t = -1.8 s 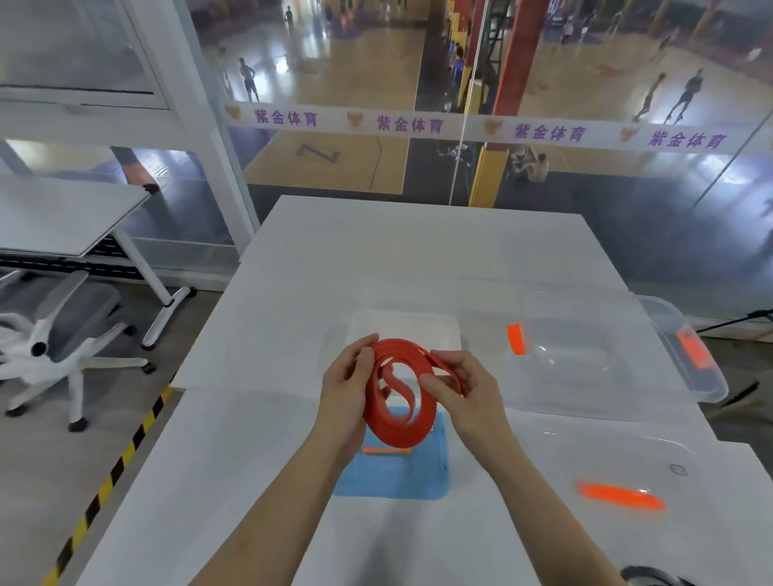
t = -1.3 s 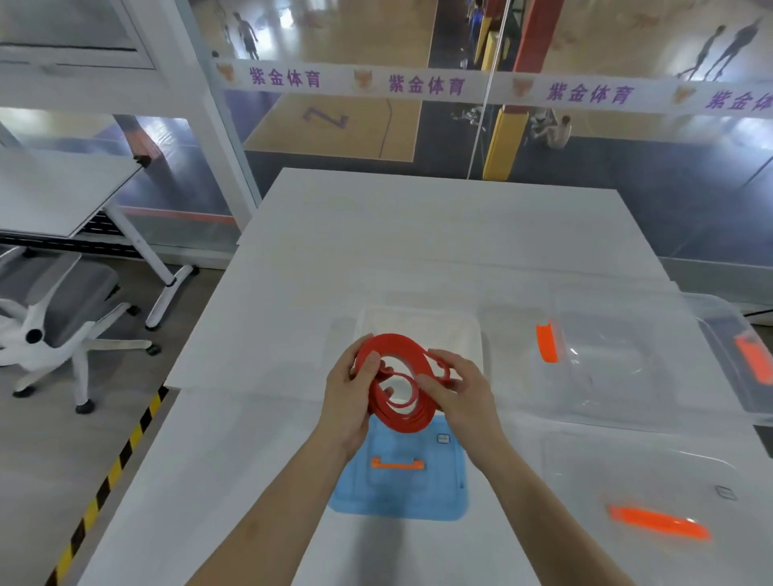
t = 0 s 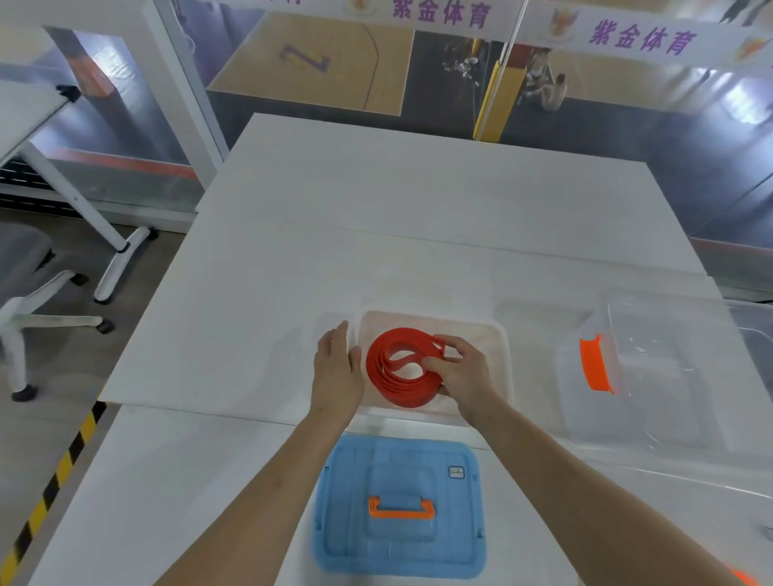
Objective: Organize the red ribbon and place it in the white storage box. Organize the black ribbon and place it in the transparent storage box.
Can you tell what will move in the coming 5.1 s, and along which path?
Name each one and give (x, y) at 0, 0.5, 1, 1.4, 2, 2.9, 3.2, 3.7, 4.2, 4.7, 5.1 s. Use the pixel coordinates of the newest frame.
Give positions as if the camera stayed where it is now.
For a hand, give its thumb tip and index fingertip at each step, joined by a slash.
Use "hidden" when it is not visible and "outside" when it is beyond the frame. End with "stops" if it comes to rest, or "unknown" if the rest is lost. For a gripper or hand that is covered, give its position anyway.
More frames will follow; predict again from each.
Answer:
left hand: (353, 348)/(343, 324) (358, 358)/(347, 329) (358, 358)/(348, 331) (362, 364)/(345, 338) (483, 552)/(473, 491) outside outside outside outside unknown
right hand: (422, 366)/(431, 340) (405, 369)/(413, 345) (411, 364)/(428, 339) (427, 365)/(428, 349) (576, 577)/(573, 539) outside outside outside outside outside outside

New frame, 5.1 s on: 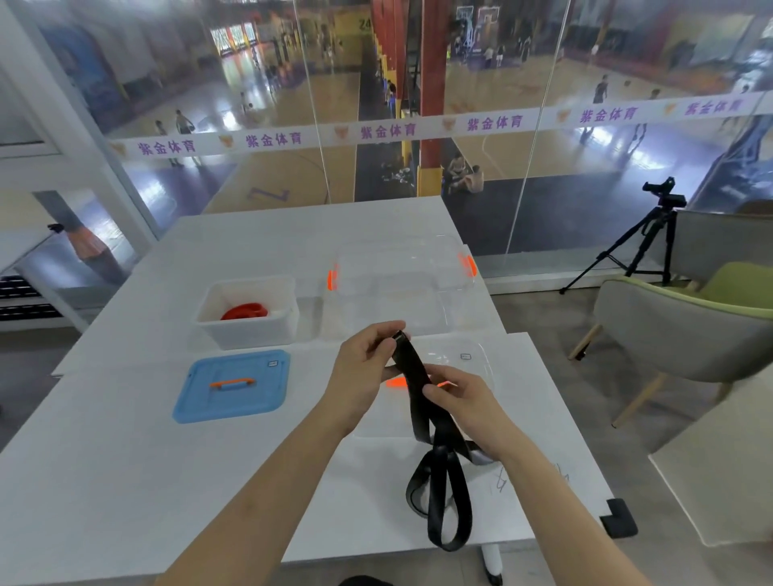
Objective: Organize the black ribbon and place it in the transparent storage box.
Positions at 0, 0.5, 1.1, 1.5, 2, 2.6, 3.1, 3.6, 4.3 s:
black ribbon: (435, 441) (432, 441) (428, 438) (457, 439) (423, 426) (428, 419) (439, 382) (429, 333) (421, 295)
left hand: (388, 343)/(404, 327) (386, 326)/(397, 316) (385, 319)/(378, 299) (375, 324)/(378, 308) (416, 354)/(426, 333) (400, 324)/(409, 329) (373, 283)/(388, 281) (361, 240)/(377, 230) (359, 172)/(375, 163)
right hand: (427, 386)/(417, 372) (428, 374)/(422, 380) (420, 384)/(435, 361) (443, 361)/(448, 349) (435, 347)/(437, 337) (419, 368)/(427, 351) (430, 307)/(435, 293) (414, 209)/(413, 195) (414, 142)/(410, 127)

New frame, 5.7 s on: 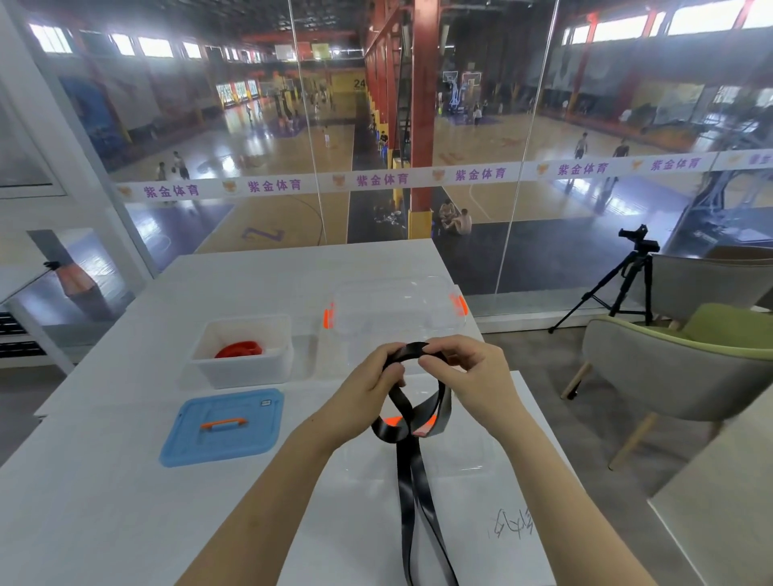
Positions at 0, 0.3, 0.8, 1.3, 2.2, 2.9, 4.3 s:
black ribbon: (411, 429) (413, 423) (410, 415) (399, 404) (417, 384) (415, 426) (414, 407)
left hand: (395, 362)/(412, 354) (398, 351)/(413, 352) (370, 326)/(389, 326) (351, 316)/(377, 316) (358, 336)/(378, 322) (406, 368)/(409, 359) (389, 339)/(404, 345)
right hand: (425, 360)/(424, 351) (419, 378)/(428, 365) (418, 391)/(426, 373) (411, 398)/(415, 382) (440, 363)/(446, 347) (425, 379)/(431, 367) (423, 386)/(435, 362)

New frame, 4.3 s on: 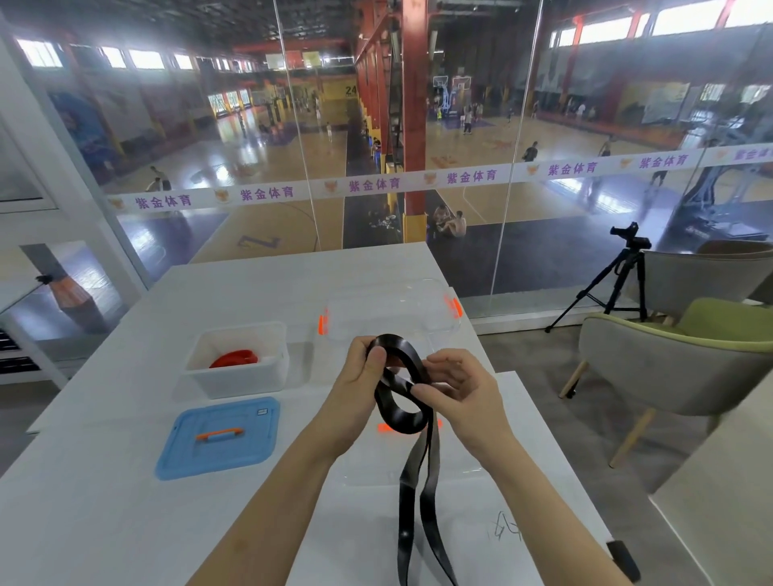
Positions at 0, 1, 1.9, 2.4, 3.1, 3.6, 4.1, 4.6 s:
black ribbon: (407, 411) (416, 395) (422, 391) (420, 382) (421, 397) (422, 402) (417, 388) (428, 403)
left hand: (380, 343)/(395, 349) (396, 337)/(408, 338) (405, 358)/(417, 345) (401, 332)/(411, 324) (416, 381)/(417, 357) (412, 366)/(423, 352) (390, 341)/(397, 339) (414, 363)/(423, 357)
right hand: (415, 390)/(427, 365) (421, 378)/(429, 356) (429, 371)/(431, 353) (432, 370)/(441, 342) (433, 373)/(437, 358) (433, 376)/(442, 354) (440, 368)/(452, 346) (437, 373)/(441, 351)

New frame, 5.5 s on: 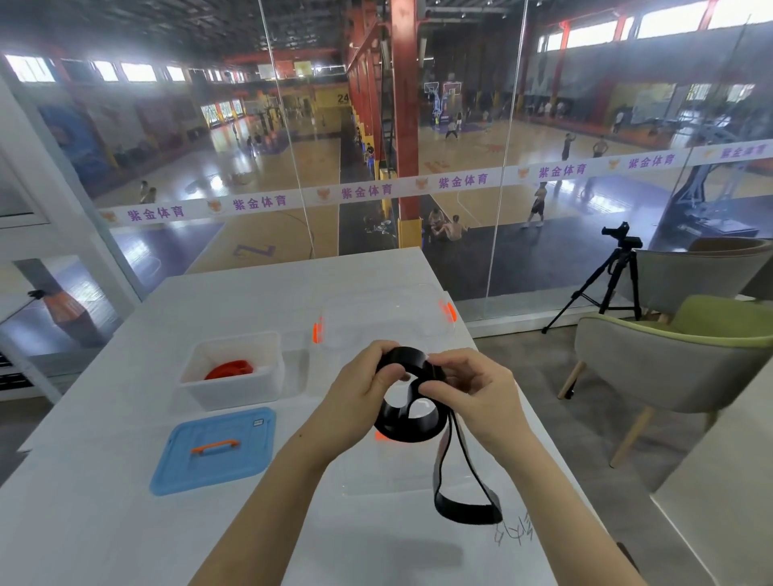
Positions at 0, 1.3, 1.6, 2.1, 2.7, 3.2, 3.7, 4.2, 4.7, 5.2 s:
black ribbon: (415, 406) (412, 388) (416, 393) (421, 390) (419, 378) (413, 373) (420, 392) (411, 376) (373, 393) (329, 355)
left hand: (394, 360)/(407, 355) (392, 356)/(401, 340) (411, 369)/(412, 348) (408, 360)/(415, 344) (387, 341)/(396, 335) (374, 337)/(387, 330) (407, 369)/(415, 333) (379, 333)/(388, 312) (357, 362)/(368, 354) (313, 317)/(327, 322)
right hand: (422, 387)/(430, 361) (435, 374)/(440, 353) (435, 376)/(439, 354) (435, 379)/(444, 349) (440, 373)/(451, 353) (438, 373)/(453, 346) (439, 378)/(447, 353) (430, 379)/(441, 353) (386, 378)/(392, 361) (345, 340)/(344, 321)

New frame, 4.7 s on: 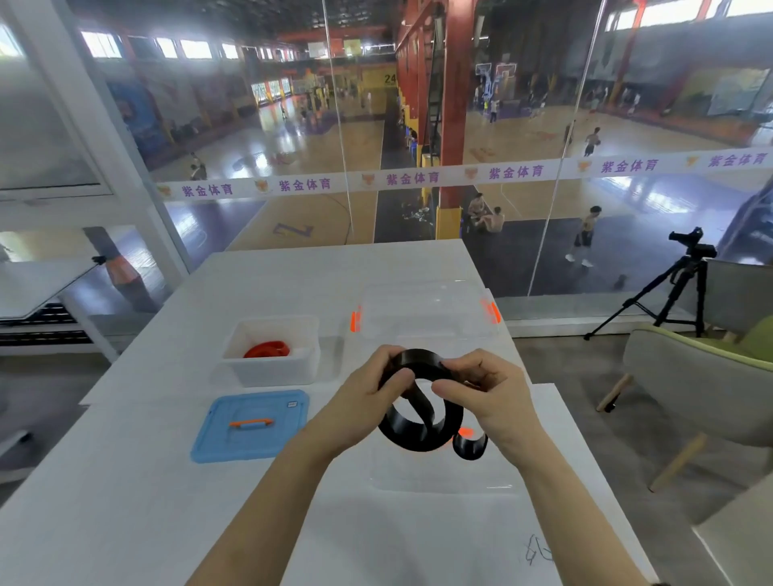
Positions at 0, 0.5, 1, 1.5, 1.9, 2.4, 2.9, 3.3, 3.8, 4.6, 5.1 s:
black ribbon: (422, 402) (377, 356) (346, 340) (328, 351) (323, 347) (328, 334) (343, 321) (379, 309) (398, 299) (389, 331) (392, 341)
left hand: (406, 367)/(418, 360) (362, 315)/(376, 320) (336, 313)/(345, 314) (320, 309)/(331, 319) (323, 318)/(333, 308) (311, 297)/(322, 308) (322, 289)/(332, 296) (355, 290)/(366, 296) (377, 294)/(385, 299) (360, 320)/(358, 295) (359, 319)/(357, 293)
right hand: (436, 387)/(444, 370) (394, 342)/(395, 321) (363, 325)/(374, 305) (344, 337)/(352, 317) (340, 330)/(351, 312) (349, 333)/(367, 299) (354, 332)/(367, 308) (394, 309)/(401, 294) (414, 289)/(419, 285) (398, 325)/(402, 322) (400, 333)/(409, 329)

